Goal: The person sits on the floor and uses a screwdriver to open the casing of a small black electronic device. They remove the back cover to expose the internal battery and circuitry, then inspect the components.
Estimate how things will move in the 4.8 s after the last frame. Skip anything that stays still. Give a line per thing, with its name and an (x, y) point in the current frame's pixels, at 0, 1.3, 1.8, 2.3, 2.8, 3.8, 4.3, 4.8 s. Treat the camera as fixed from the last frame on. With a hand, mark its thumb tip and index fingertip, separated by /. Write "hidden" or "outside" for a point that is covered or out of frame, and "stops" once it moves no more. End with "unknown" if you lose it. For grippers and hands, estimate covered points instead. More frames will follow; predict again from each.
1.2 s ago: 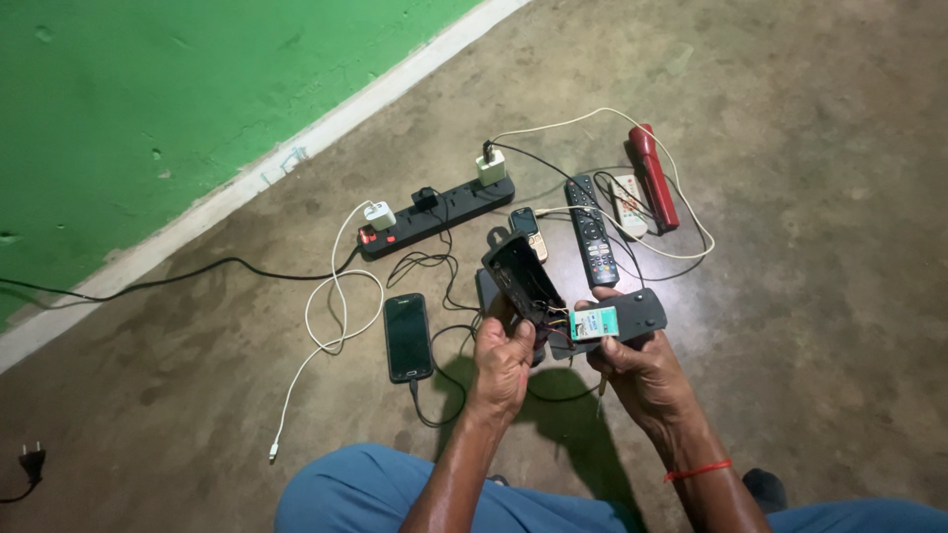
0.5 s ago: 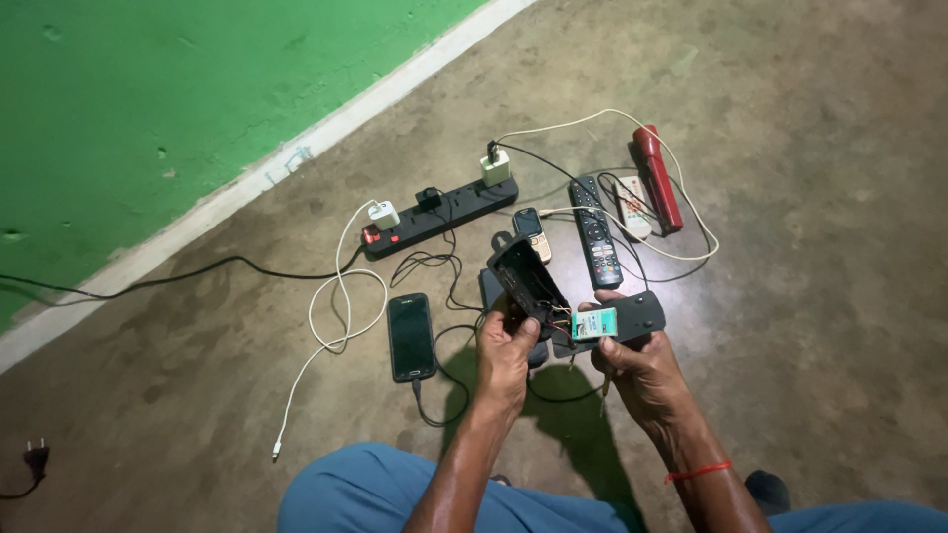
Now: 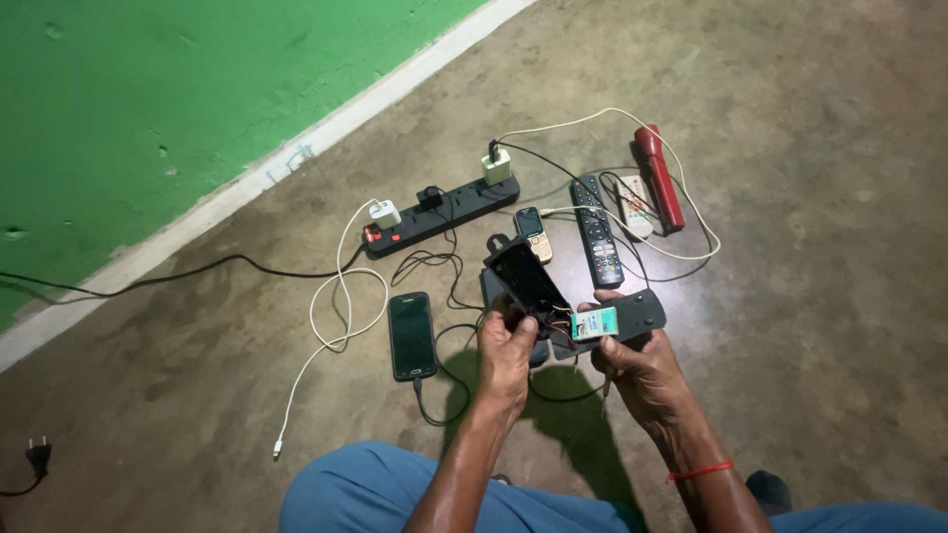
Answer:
black LED light with wired back cover: (567, 305) (568, 305) (568, 304) (569, 305) (568, 303) (572, 302) (602, 310) (618, 335)
left hand: (540, 315)/(537, 299) (540, 317)/(537, 296) (541, 318)/(534, 299) (541, 319)/(535, 295) (546, 324)/(532, 295) (552, 327)/(548, 301) (546, 331)/(542, 278) (537, 343)/(541, 295)
right hand: (600, 339)/(600, 294) (604, 338)/(600, 297) (599, 340)/(596, 297) (602, 340)/(598, 297) (601, 337)/(596, 297) (605, 336)/(600, 295) (607, 337)/(601, 293) (624, 333)/(613, 293)

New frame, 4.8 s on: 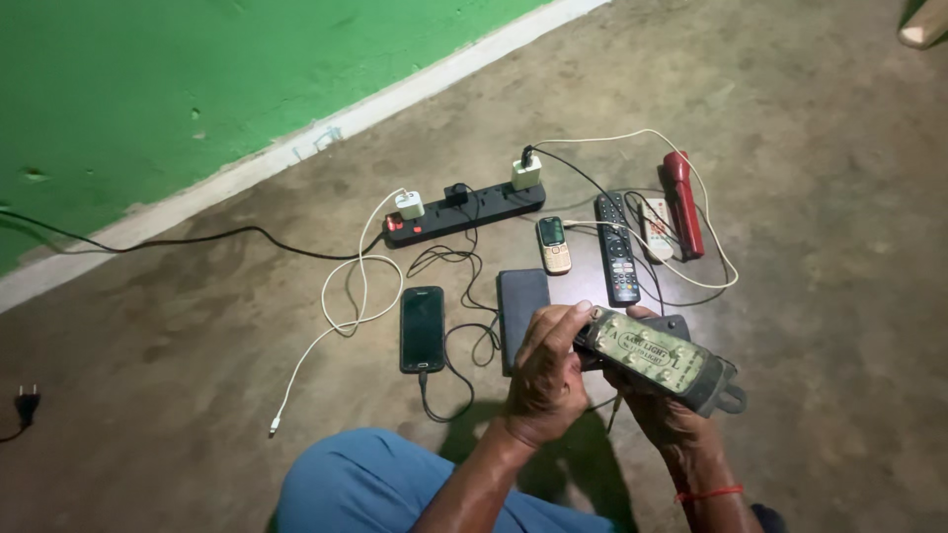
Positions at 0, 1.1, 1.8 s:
black LED light with wired back cover: (646, 352) (589, 316) (592, 319)
left hand: (566, 352)/(585, 302) (561, 334)/(557, 304) (567, 338)/(558, 311)
right hand: (648, 353)/(638, 313) (609, 359)/(612, 318) (613, 357)/(613, 324)

